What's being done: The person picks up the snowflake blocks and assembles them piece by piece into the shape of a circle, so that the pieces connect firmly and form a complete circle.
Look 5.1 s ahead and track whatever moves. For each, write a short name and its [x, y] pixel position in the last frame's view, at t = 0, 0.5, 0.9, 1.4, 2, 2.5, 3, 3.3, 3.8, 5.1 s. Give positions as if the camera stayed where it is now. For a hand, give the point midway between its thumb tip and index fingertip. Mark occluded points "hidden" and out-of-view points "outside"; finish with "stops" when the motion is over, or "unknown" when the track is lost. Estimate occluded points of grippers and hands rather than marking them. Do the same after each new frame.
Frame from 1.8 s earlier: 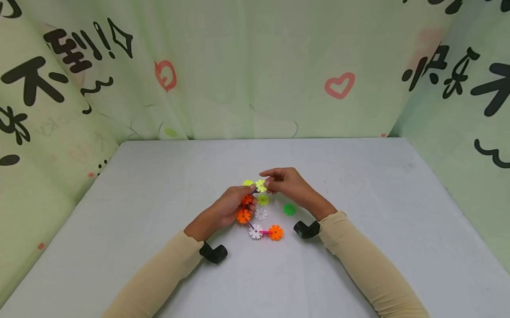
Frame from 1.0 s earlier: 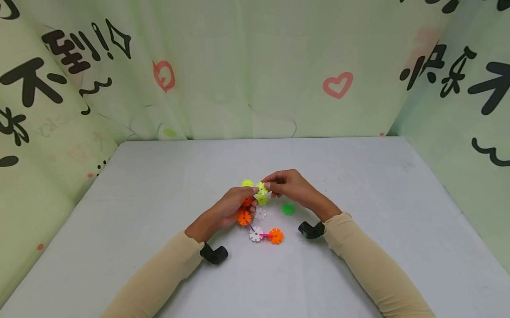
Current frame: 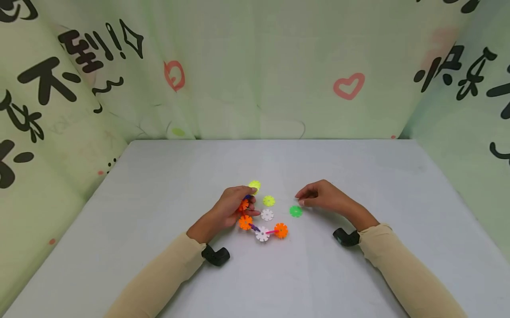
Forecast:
green snowflake block: [296, 211] [296, 212] [295, 212] [295, 206] [282, 193] [277, 194] [274, 191] [272, 191] [268, 190] hidden
left hand: [263, 191] [263, 190] [264, 191] [264, 192] [266, 192] [273, 191] [275, 189] [273, 190] [272, 188] [267, 190]
right hand: [305, 199] [300, 205] [302, 211] [301, 204] [290, 192] [286, 193] [283, 192] [281, 194] [278, 193] [275, 203]

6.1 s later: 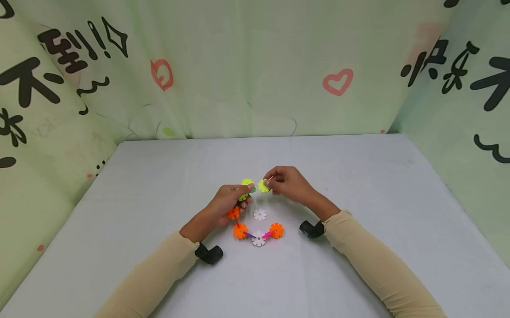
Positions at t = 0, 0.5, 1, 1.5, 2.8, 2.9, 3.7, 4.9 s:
multicolored snowflake block chain: [241, 231] [243, 231] [242, 232] [244, 230] [245, 236] [246, 237] [247, 238] [249, 240]
green snowflake block: hidden [255, 192] [253, 191] hidden [239, 197] stops
yellow snowflake block: [264, 186] [263, 188] [260, 187] [258, 183] [246, 190] stops
white snowflake block: [260, 214] [260, 214] [260, 214] [260, 214] [261, 213] [262, 210] [261, 188] [254, 190]
left hand: [261, 190] [262, 190] [261, 189] [261, 183] [252, 185] [253, 185] [255, 186] [256, 189]
right hand: [272, 182] [269, 184] [269, 184] [271, 186] [267, 208] [268, 206] [269, 188] [264, 192]

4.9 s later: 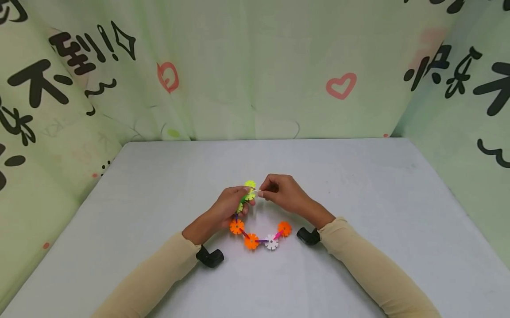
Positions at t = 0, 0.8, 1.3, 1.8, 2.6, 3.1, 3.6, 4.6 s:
multicolored snowflake block chain: [252, 241] [241, 236] [240, 238] [237, 238] [243, 237] [245, 236] [243, 235] [237, 233]
green snowflake block: [244, 201] [236, 208] [236, 211] [233, 210] [237, 209] [239, 210] [236, 208] [230, 205]
yellow snowflake block: [249, 194] [241, 200] [240, 203] [237, 202] [240, 201] [242, 201] [239, 201] [233, 197]
yellow snowflake block: [250, 184] [250, 184] [250, 184] [250, 187] [263, 189] [260, 189] [255, 191] [248, 186]
white snowflake block: [257, 192] [252, 195] [248, 197] [248, 196] [248, 194] [250, 195] [246, 194] [240, 190]
right hand: [267, 194] [264, 183] [259, 179] [257, 186] [270, 186] [268, 185] [265, 188] [263, 187]

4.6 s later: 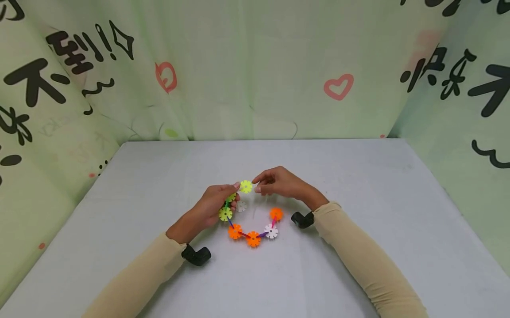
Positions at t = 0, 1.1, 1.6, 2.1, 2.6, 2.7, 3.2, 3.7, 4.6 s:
multicolored snowflake block chain: [235, 232] [222, 229] [231, 233] [243, 237] [246, 238] [247, 238] [249, 235] [246, 220] [249, 217]
green snowflake block: [228, 205] [214, 204] [221, 208] [231, 211] [234, 212] [234, 212] [236, 209] [228, 200] [229, 200]
yellow snowflake block: [231, 197] [218, 195] [224, 199] [234, 202] [237, 203] [237, 203] [239, 200] [229, 191] [230, 190]
yellow snowflake block: [246, 186] [231, 186] [237, 188] [245, 189] [248, 189] [248, 190] [250, 186] [233, 175] [236, 174]
white snowflake block: [238, 190] [224, 189] [230, 192] [238, 194] [241, 194] [241, 195] [243, 191] [229, 181] hidden
white snowflake block: [241, 206] [240, 207] [249, 200] [258, 186] [257, 188] [256, 189] [258, 184] [241, 171] [245, 173]
left hand: [248, 188] [234, 184] [242, 184] [251, 186] [254, 188] [254, 188] [255, 184] [239, 174] [243, 172]
right hand: [261, 186] [248, 207] [257, 198] [267, 187] [267, 189] [266, 190] [266, 186] [280, 180] [267, 175]

